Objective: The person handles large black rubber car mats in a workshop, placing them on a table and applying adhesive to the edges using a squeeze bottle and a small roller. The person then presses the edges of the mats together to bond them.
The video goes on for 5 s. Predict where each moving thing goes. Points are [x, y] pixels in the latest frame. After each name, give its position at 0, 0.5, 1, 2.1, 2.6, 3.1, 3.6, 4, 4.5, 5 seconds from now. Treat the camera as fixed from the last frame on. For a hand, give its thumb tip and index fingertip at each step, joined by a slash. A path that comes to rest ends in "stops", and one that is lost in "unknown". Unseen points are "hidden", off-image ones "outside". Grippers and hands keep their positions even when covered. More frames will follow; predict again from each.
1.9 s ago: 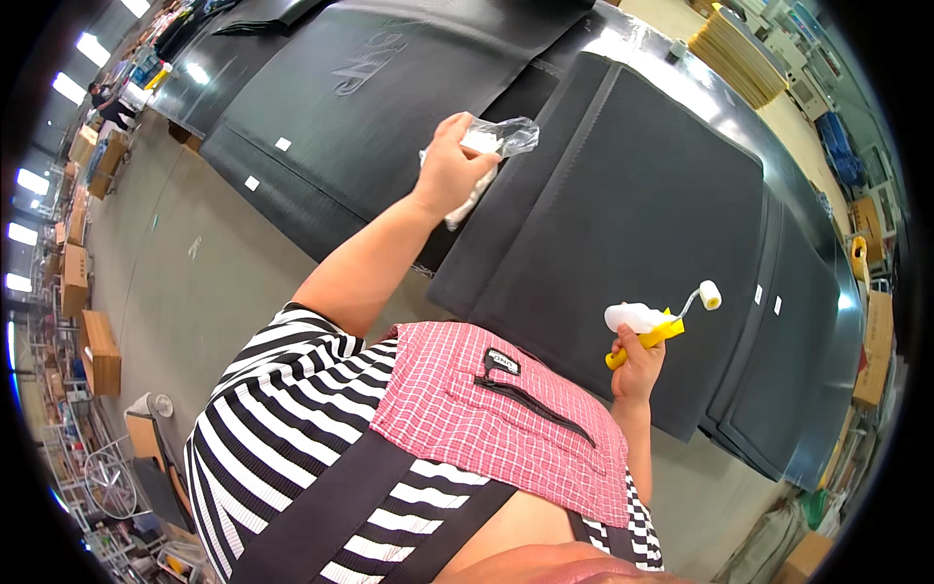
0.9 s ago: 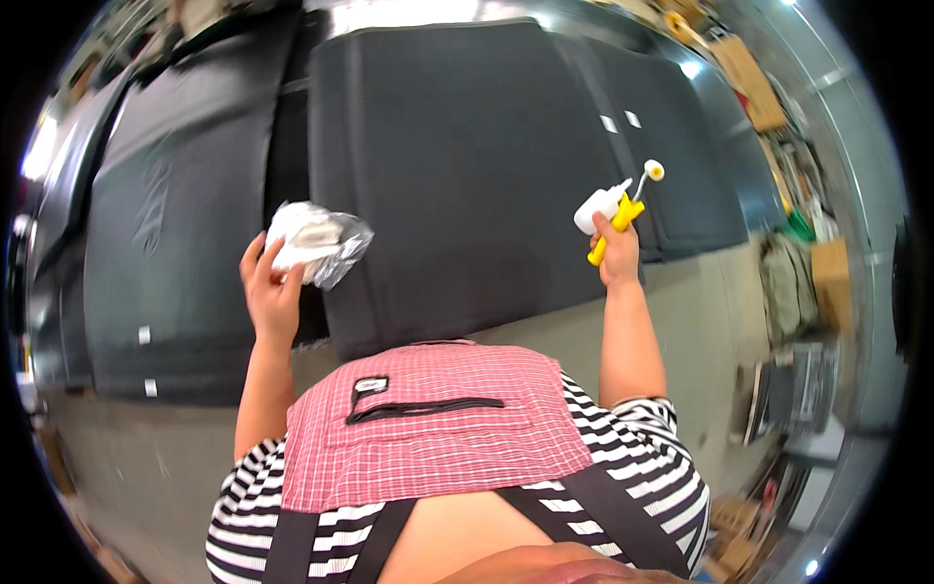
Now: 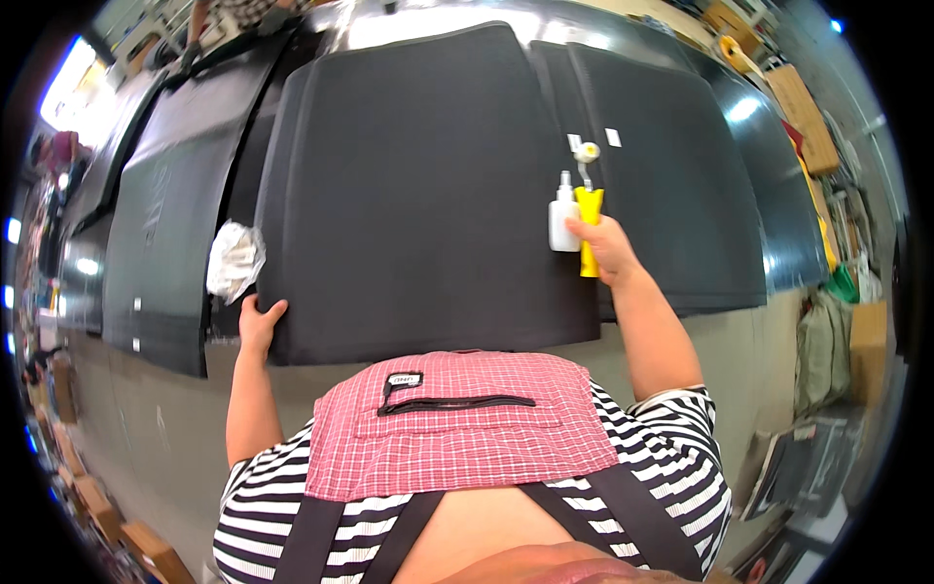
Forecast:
white glue squeeze bottle: [563, 220] [614, 230] [498, 221] [436, 228] [430, 228] [430, 228] [430, 228] [425, 220] [398, 154] [365, 133]
small roller with yellow handle: [588, 213] [632, 222] [520, 224] [461, 215] [506, 175] [503, 174] [471, 184] stops
stack of black rubber mats: [423, 204] [442, 203] [402, 197] stops
small bunch of white labels: hidden hidden hidden hidden hidden [246, 263] [245, 257] [301, 268] [332, 274] [335, 272]
left hand: [284, 304]/[264, 296] [324, 285]/[290, 276] [244, 261]/[251, 255] [262, 264]/[263, 263] [261, 260]/[258, 263] [237, 254]/[239, 260] [231, 251]/[240, 254] [294, 259]/[294, 266] [329, 275]/[323, 274] [332, 277]/[326, 274]
right hand: [568, 221]/[564, 217] [613, 229]/[613, 225] [483, 238]/[485, 217] [431, 238]/[432, 211] [485, 196]/[486, 180] [488, 188]/[499, 177] [464, 197]/[467, 175] [399, 232]/[409, 217] [379, 139]/[376, 147] [328, 137]/[339, 134]

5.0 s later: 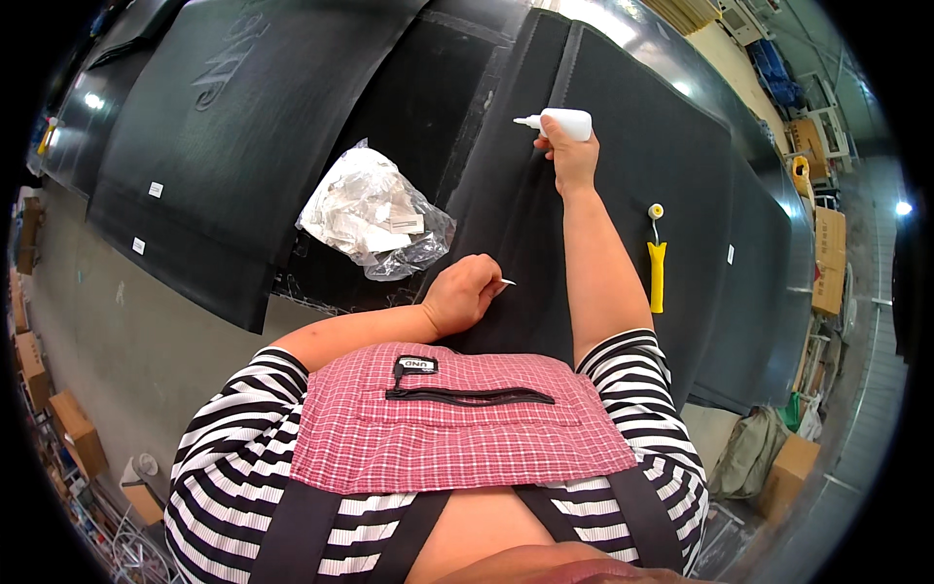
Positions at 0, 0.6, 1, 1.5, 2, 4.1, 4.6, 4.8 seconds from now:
white glue squeeze bottle: [563, 124] [555, 124] [559, 124] [556, 127] [553, 137] [557, 144] [565, 141] [564, 134]
right hand: [547, 117]/[553, 117] [535, 115]/[544, 120] [542, 112]/[546, 118] [538, 117]/[543, 122] [535, 128]/[540, 132] [541, 136]/[545, 139] [554, 129]/[552, 131] [552, 123]/[551, 126]

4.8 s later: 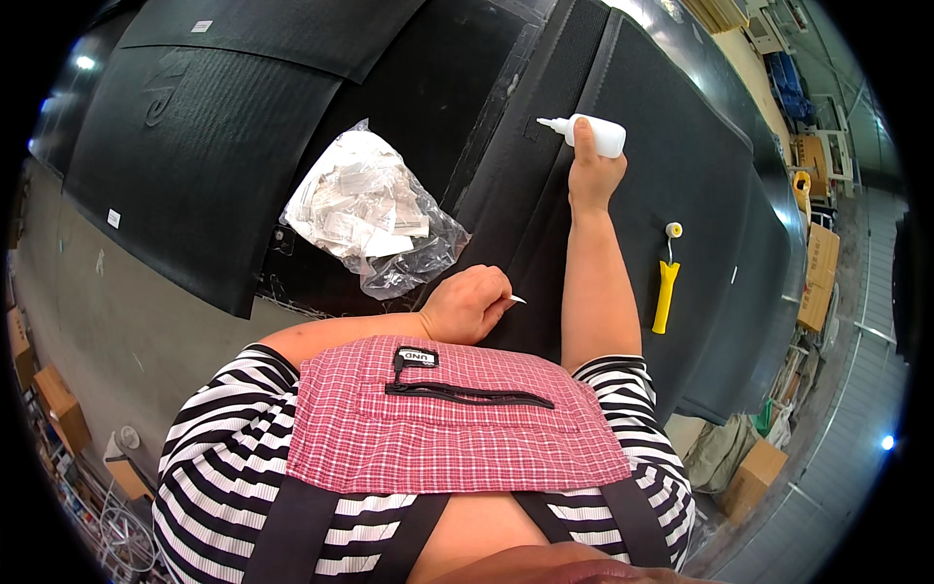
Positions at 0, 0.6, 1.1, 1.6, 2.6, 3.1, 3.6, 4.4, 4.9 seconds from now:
white glue squeeze bottle: [593, 134] [589, 129] [581, 133] [583, 138] [670, 223] [658, 230] [635, 219] [665, 210] [665, 211]
small bunch of white labels: [518, 299] [516, 299] [517, 299] [512, 297] [502, 293] [521, 270] [516, 268] [510, 244] [505, 228]
right hand: [583, 122]/[579, 123] [577, 115]/[578, 120] [571, 120]/[571, 126] [571, 125]/[571, 130] [671, 219]/[662, 220] [648, 245]/[624, 240] [626, 240]/[638, 226] [647, 223]/[665, 223] [553, 217]/[548, 207]

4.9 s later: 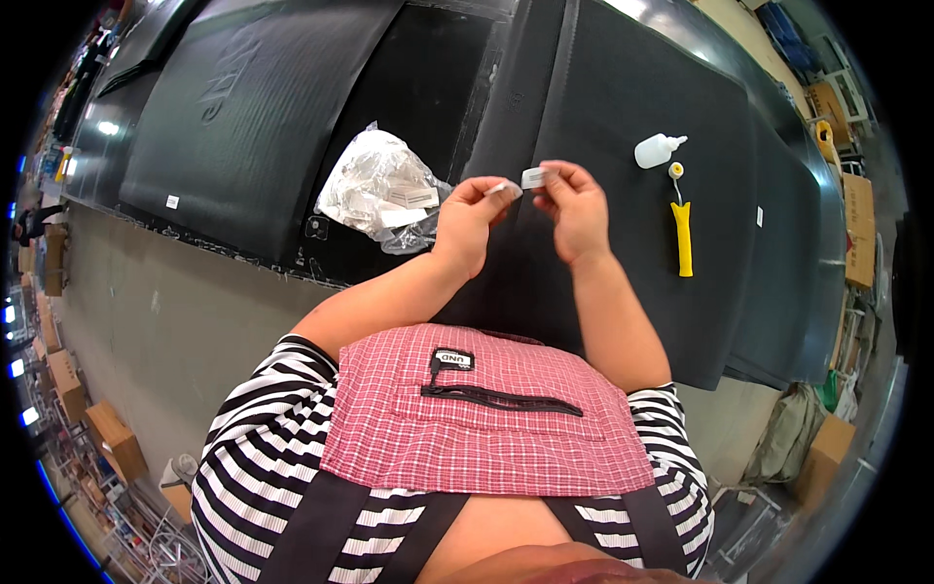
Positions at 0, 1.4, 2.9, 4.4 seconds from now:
small roller with yellow handle: [682, 225] [682, 225] [684, 222] [522, 123]
small bunch of white labels: [505, 188] [522, 266] [513, 261] [501, 295]
small white label: [534, 178] [523, 108] stops
left hand: [508, 196]/[504, 191] [511, 256]/[520, 255] [504, 252]/[514, 251] [498, 288]/[501, 284]
right hand: [547, 172]/[542, 166] [532, 100]/[536, 98] [685, 245]/[702, 236] [523, 145]/[535, 119]

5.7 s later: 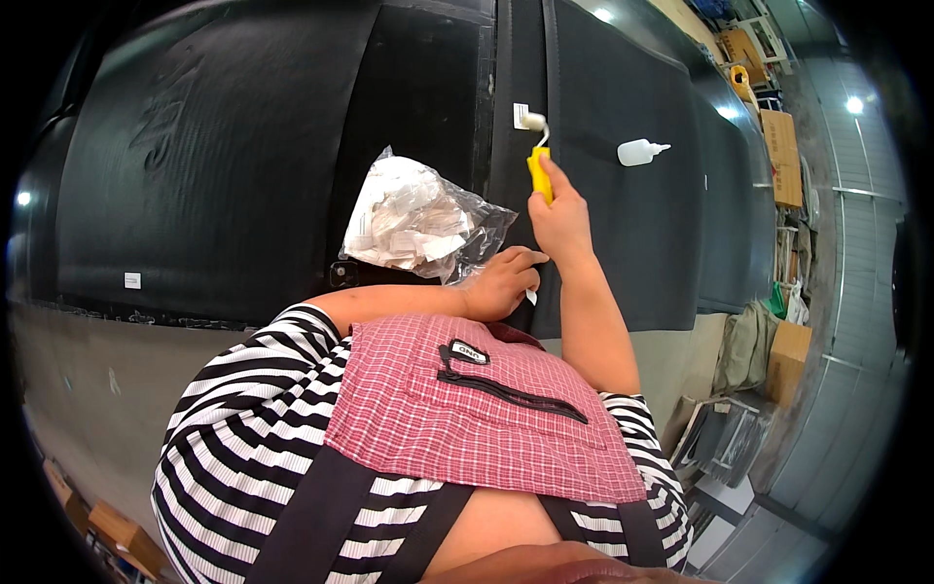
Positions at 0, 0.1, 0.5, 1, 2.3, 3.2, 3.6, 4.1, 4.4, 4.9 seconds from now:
white glue squeeze bottle: [638, 152] [638, 152] [638, 152] [638, 152] [638, 152] [619, 135] [543, 162] stops
small roller with yellow handle: [539, 165] [542, 160] [527, 158] [525, 156] [620, 226] [640, 227] stops
right hand: [538, 192]/[543, 157] [541, 189]/[545, 155] [526, 189]/[530, 155] [523, 187]/[528, 153] [614, 239]/[620, 229] [606, 136]/[612, 131] [541, 165]/[546, 154] [536, 156]/[545, 147] stops

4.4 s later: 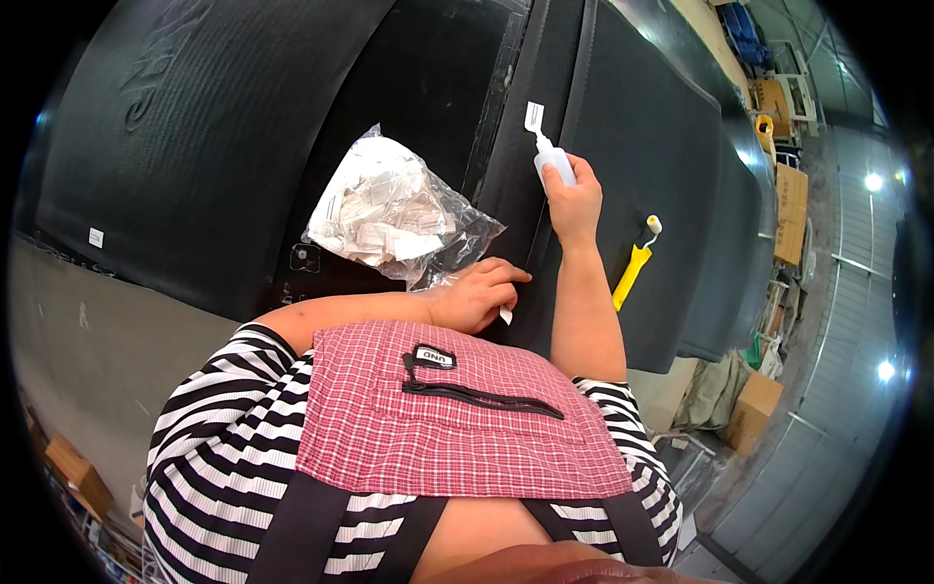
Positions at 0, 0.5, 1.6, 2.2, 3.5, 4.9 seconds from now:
white glue squeeze bottle: [553, 165] [551, 164] [558, 154] [557, 155] [633, 179] [633, 179]
small roller with yellow handle: [635, 267] [635, 267] [635, 267] [635, 267] [635, 267] [534, 171]
right hand: [547, 166]/[558, 158] [546, 163]/[556, 157] [556, 154]/[568, 153] [553, 156]/[566, 154] [616, 194]/[646, 191] [522, 206]/[544, 169]

